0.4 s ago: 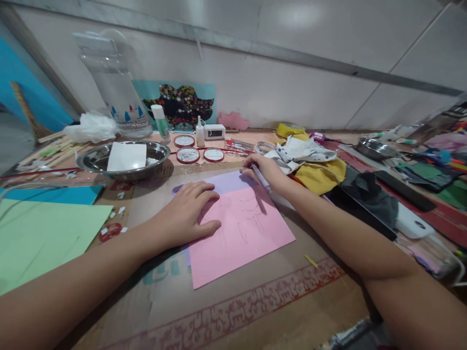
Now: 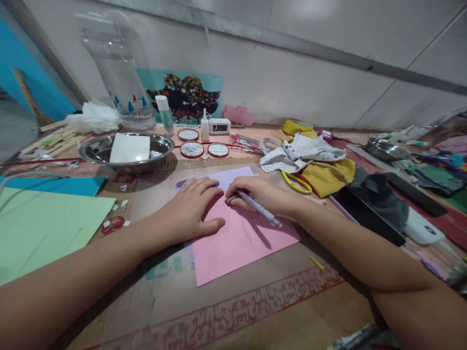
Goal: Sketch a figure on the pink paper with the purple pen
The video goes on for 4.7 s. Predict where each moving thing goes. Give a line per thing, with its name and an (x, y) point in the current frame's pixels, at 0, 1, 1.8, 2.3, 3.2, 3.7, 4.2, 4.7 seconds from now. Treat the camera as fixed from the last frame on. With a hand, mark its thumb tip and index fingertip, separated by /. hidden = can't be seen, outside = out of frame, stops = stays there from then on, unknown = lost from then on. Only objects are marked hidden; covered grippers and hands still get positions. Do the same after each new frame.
purple pen: (257, 207) (262, 201) (259, 202) (264, 199) (267, 197) (260, 204) (259, 204) (256, 208)

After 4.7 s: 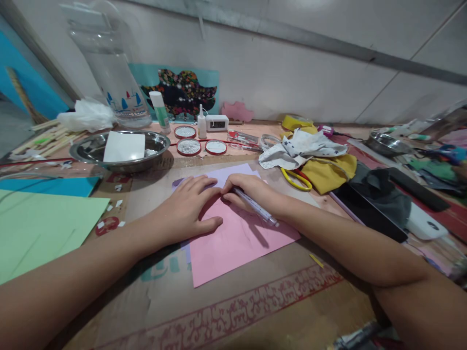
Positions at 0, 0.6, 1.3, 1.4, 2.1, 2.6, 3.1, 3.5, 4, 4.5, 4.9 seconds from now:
purple pen: (255, 206) (270, 169) (265, 176) (264, 177) (256, 183) (254, 184) (255, 182) stops
small dark eraser: (223, 198) (248, 165) (255, 157) stops
left hand: (221, 221)/(221, 193) (220, 218)/(218, 190) (215, 209)/(210, 195) stops
right hand: (225, 197)/(224, 197) (249, 163)/(249, 163) (241, 158)/(227, 172) (244, 158)/(235, 174) (225, 189)/(238, 191) (223, 190)/(237, 191) (225, 188)/(238, 191) (226, 190)/(238, 192) stops

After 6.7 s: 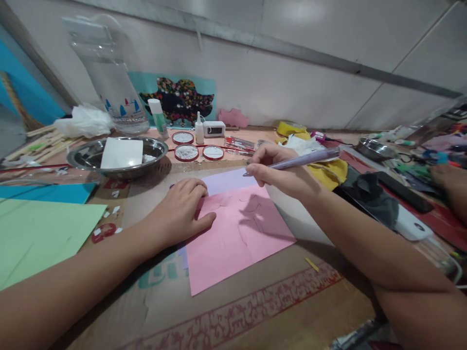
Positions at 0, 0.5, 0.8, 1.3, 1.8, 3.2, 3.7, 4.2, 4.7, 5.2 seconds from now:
purple pen: (293, 162) (265, 187) (262, 188) (262, 188) (262, 187) (285, 165) (264, 176) (270, 189) (259, 227) (269, 229)
small dark eraser: (251, 162) (251, 162) (251, 162) (251, 162) (251, 162) (251, 162) (250, 163) (240, 178) (228, 210) (231, 210)
left hand: (214, 213)/(205, 205) (214, 213)/(209, 199) (214, 214)/(210, 198) (214, 214)/(210, 198) (214, 213)/(210, 198) (214, 213)/(210, 198) (214, 212)/(213, 198) (217, 213)/(219, 211) (218, 222)/(223, 200) (217, 223)/(223, 200)
right hand: (239, 169)/(254, 169) (231, 192)/(245, 194) (230, 195)/(243, 196) (232, 194)/(245, 195) (234, 194)/(246, 195) (256, 156)/(257, 163) (251, 166)/(248, 162) (239, 181)/(236, 173) (234, 207)/(226, 212) (236, 206)/(229, 211)

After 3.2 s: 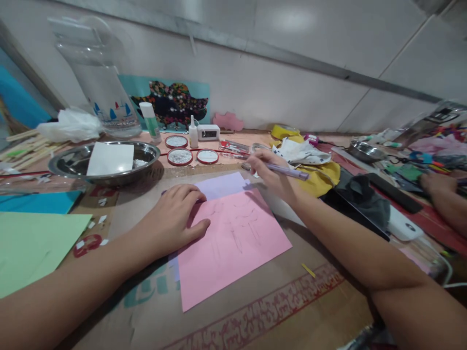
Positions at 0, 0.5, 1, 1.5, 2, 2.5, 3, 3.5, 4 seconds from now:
purple pen: (279, 169) (259, 179) (264, 193) (254, 233) (263, 235) (258, 236) (268, 231) (263, 184) (261, 184)
small dark eraser: (246, 166) (245, 166) (234, 182) (222, 216) (225, 215) (221, 216) (230, 213) (242, 175) (244, 174)
left hand: (207, 219)/(203, 203) (207, 219)/(207, 204) (210, 220)/(212, 217) (212, 229)/(217, 205) (211, 230)/(217, 206) (211, 230)/(217, 205) (211, 229)/(217, 205) (211, 229)/(205, 199) (212, 230)/(208, 205)
right hand: (250, 160)/(251, 167) (245, 169)/(242, 165) (233, 185)/(230, 178) (227, 213)/(220, 218) (230, 211)/(223, 217) (230, 210)/(222, 217) (234, 211)/(228, 219) (245, 173)/(242, 174) (246, 169)/(242, 173)

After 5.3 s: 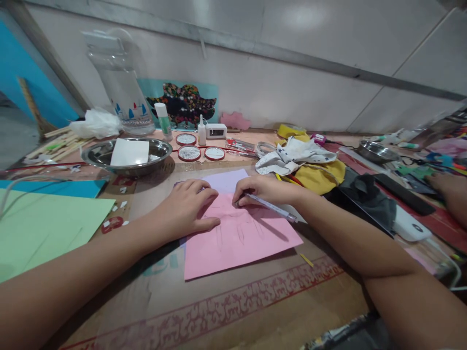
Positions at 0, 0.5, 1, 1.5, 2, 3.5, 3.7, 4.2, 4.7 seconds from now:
purple pen: (269, 205) (268, 208) (268, 209) (267, 170) (288, 159) (259, 193) (258, 193) (258, 193) (266, 176)
pink paper sheet: (234, 233) (231, 234) (231, 234) (234, 230) (209, 237) (213, 245) stops
small dark eraser: (236, 204) (235, 204) (235, 203) (248, 173) stops
left hand: (217, 219)/(216, 197) (218, 219)/(219, 202) (217, 219)/(218, 202) (214, 217)/(199, 200) (206, 181)/(214, 187) (215, 208)/(220, 208) stops
right hand: (237, 204)/(234, 204) (237, 205)/(235, 206) (238, 203)/(234, 205) (247, 169)/(246, 170) (256, 156)/(257, 158) (226, 195)/(241, 197) (225, 197)/(240, 198) (224, 199)/(240, 199) (251, 166)/(249, 165)

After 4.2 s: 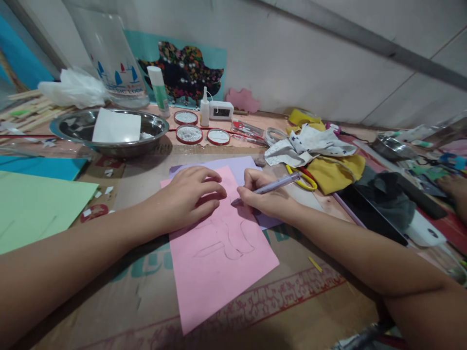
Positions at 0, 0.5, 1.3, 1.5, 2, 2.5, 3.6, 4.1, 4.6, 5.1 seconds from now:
purple pen: (271, 187) (277, 167) (259, 213) (253, 212) (262, 214) (268, 209) (268, 210) (257, 178) (274, 186) (270, 186)
small dark eraser: (259, 162) (259, 160) (230, 204) (227, 200) (230, 203) (232, 206) (230, 202) hidden hidden hidden
left hand: (219, 200)/(224, 200) (219, 200)/(223, 200) (220, 216)/(226, 198) (220, 215)/(227, 195) (219, 215)/(226, 195) (219, 215)/(228, 195) (219, 215)/(228, 195) (220, 215)/(223, 185) stops
right hand: (230, 191)/(249, 193) (261, 155)/(258, 154) (233, 205)/(229, 205) (232, 198)/(226, 198) (232, 202)/(228, 204) (234, 205)/(231, 208) (234, 198)/(233, 202) (255, 151)/(236, 176) (235, 183)/(243, 188) (237, 186)/(251, 189)

